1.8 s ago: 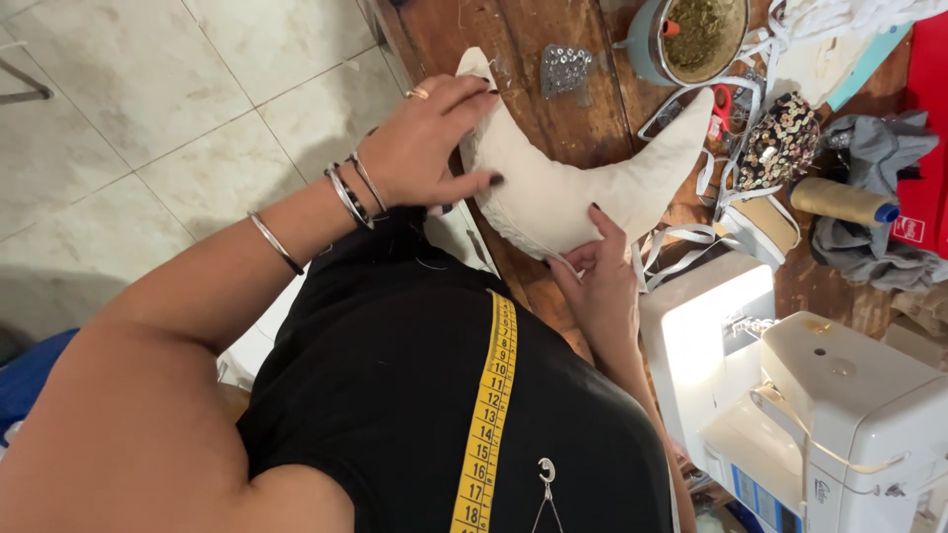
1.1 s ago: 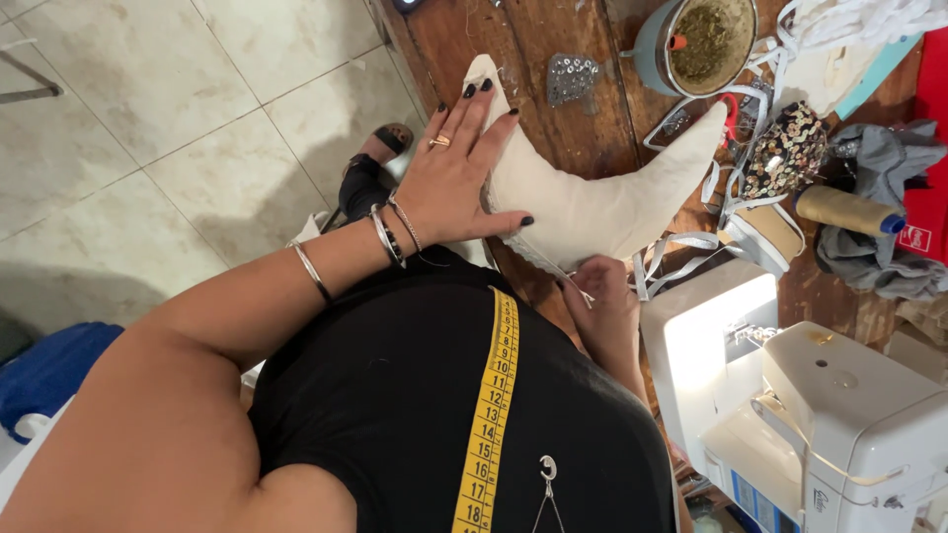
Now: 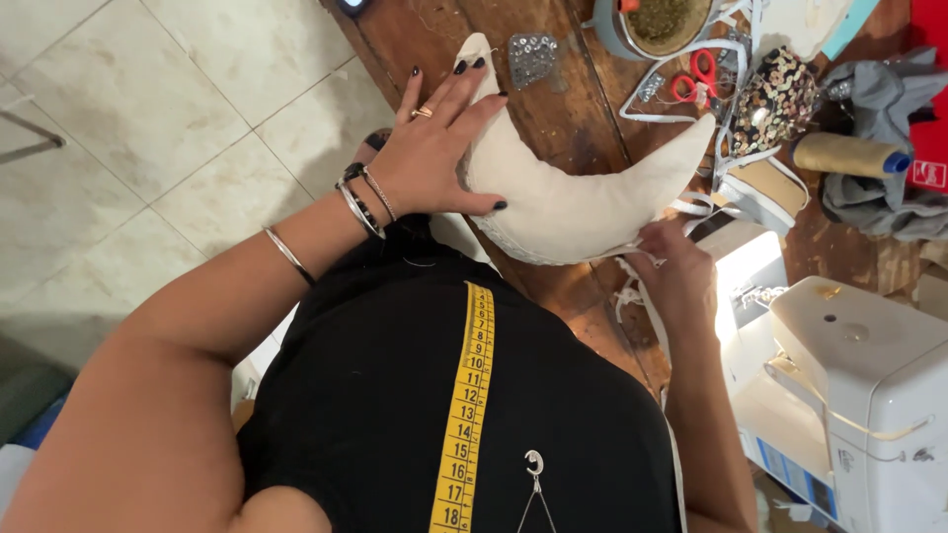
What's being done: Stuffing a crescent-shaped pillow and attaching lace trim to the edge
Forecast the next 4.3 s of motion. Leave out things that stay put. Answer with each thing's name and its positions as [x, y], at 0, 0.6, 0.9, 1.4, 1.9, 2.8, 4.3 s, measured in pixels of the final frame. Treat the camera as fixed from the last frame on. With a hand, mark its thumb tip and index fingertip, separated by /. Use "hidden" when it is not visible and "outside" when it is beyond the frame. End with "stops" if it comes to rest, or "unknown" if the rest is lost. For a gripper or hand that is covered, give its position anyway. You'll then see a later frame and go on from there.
cream crescent-shaped pillow: [566, 215] [528, 222] [517, 216] [509, 212] [502, 188] [503, 164] [465, 137]
cream lace trim: [541, 258] [475, 237] [467, 232] [456, 222] [431, 129] [491, 245] [426, 176]
left hand: [498, 205]/[502, 101] [483, 169]/[524, 52] [489, 136]/[499, 48] [526, 86]/[522, 10] [489, 241]/[517, 208] [507, 251]/[541, 205] [551, 244]/[575, 234]
right hand: [623, 253]/[641, 238] [571, 278]/[596, 221] [562, 279]/[590, 218] [555, 268]/[578, 215] [532, 267]/[567, 212] [554, 262]/[558, 255] [606, 226]/[603, 217]

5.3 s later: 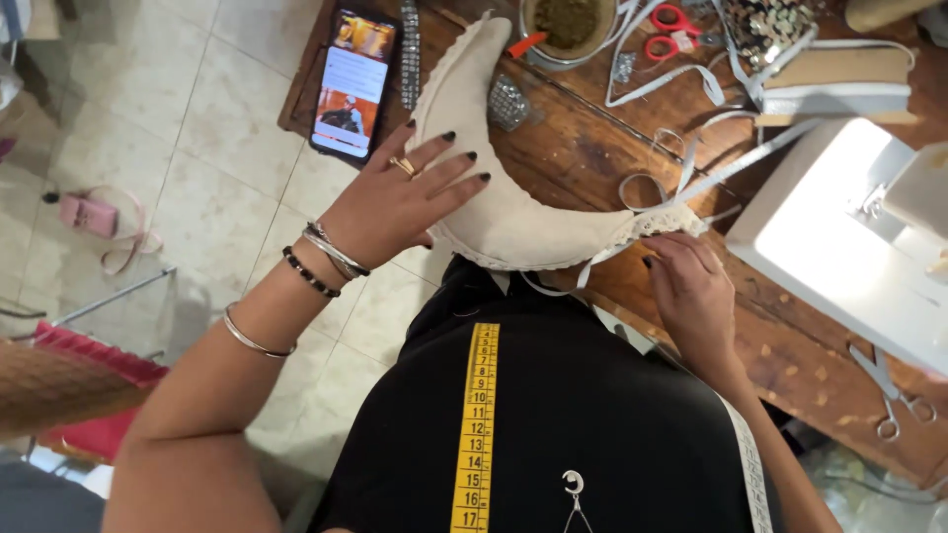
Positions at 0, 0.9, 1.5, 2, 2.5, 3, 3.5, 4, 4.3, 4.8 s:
cream crescent-shaped pillow: [496, 219] [499, 224] [504, 229] [511, 235] [549, 248] [627, 217] [617, 205] [636, 182] [657, 166] [792, 137]
cream lace trim: [496, 265] [539, 269] [567, 264] [581, 266] [633, 267] [684, 237] [653, 241] [666, 218] [697, 206] [848, 177]
left hand: [427, 242]/[484, 182] [453, 232]/[530, 193] [435, 232]/[519, 196] [438, 239]/[523, 202] [498, 292]/[558, 202] [584, 272]/[625, 168] [612, 237]/[604, 163] [640, 210]/[626, 153] [671, 194]/[650, 145] [772, 200]/[779, 111]
right hand: [652, 260]/[645, 244] [678, 317]/[678, 303] [651, 219]/[658, 225] [656, 204]/[668, 205] [754, 140]/[717, 153] [651, 229]/[663, 212] [682, 203]/[684, 193] [655, 214]/[672, 205] [688, 227]/[699, 211] [647, 282]/[686, 261]

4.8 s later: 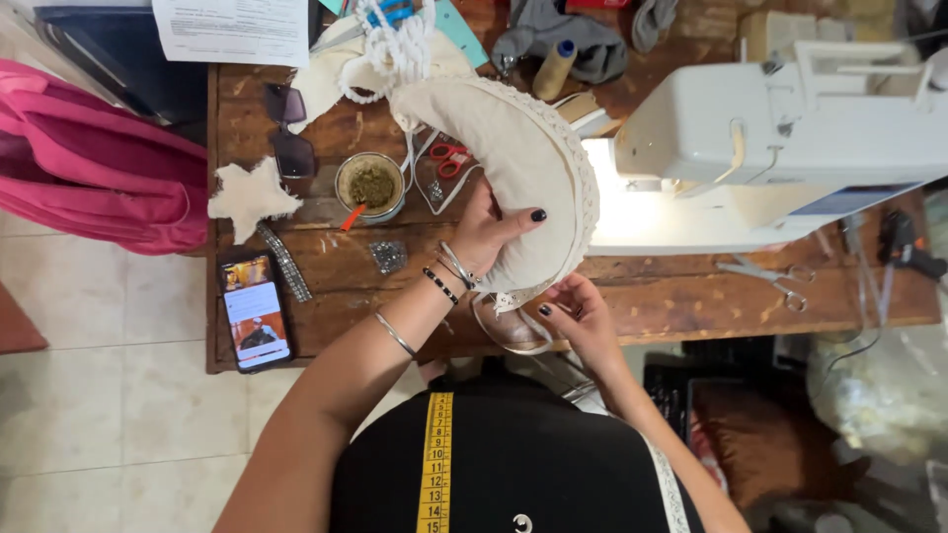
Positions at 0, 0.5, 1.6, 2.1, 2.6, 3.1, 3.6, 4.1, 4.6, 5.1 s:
cream crescent-shaped pillow: [533, 178] [540, 174] [544, 159] [529, 236] [511, 284] [497, 286] [496, 298] [519, 260] [524, 271] [515, 262]
cream lace trim: [587, 178] [600, 178] [597, 153] [576, 224] [547, 267] [532, 301] [541, 277] [582, 326] [570, 332] hidden
left hand: [548, 215]/[520, 169] [554, 194]/[525, 152] [546, 174]/[508, 141] [534, 304]/[511, 229] [511, 325]/[489, 263] [504, 311]/[469, 264] [495, 340]/[479, 281] [513, 306]/[494, 238] [535, 283]/[524, 261] [526, 219]/[513, 233]
right hand: [542, 310]/[557, 279] [545, 291]/[560, 288] [540, 306]/[552, 308] [614, 263]/[600, 230] [545, 281]/[554, 275] [535, 274]/[531, 274] [549, 218]/[545, 207] [565, 268]/[563, 239] [569, 240]/[560, 245] [597, 231]/[588, 225]

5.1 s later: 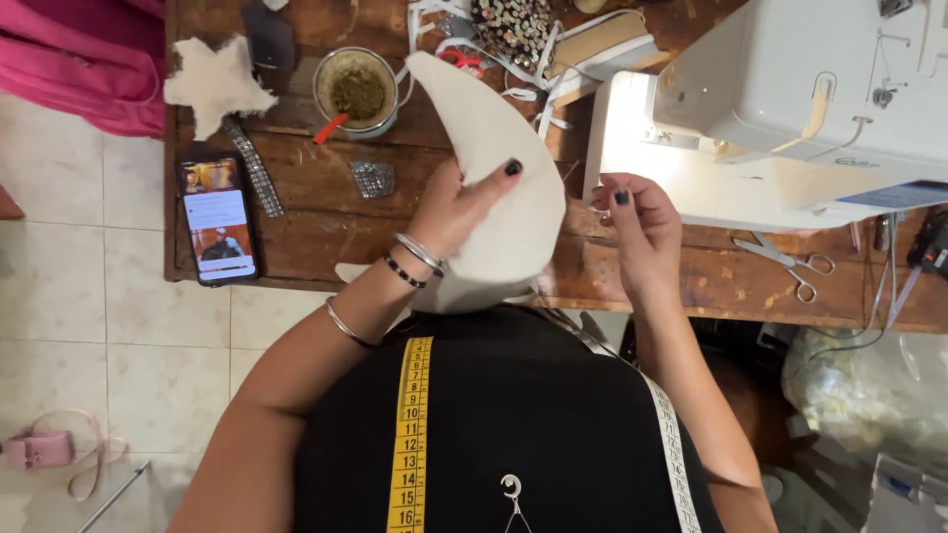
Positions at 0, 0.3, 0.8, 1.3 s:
cream crescent-shaped pillow: [511, 207] [523, 199] [524, 190] [538, 175]
left hand: [532, 158]/[514, 172] [545, 183]/[534, 165] [532, 175]/[514, 137] [530, 113]/[498, 94]
right hand: [613, 184]/[603, 175] [554, 225]/[561, 227] [574, 201]/[564, 192] [586, 204]/[574, 213]

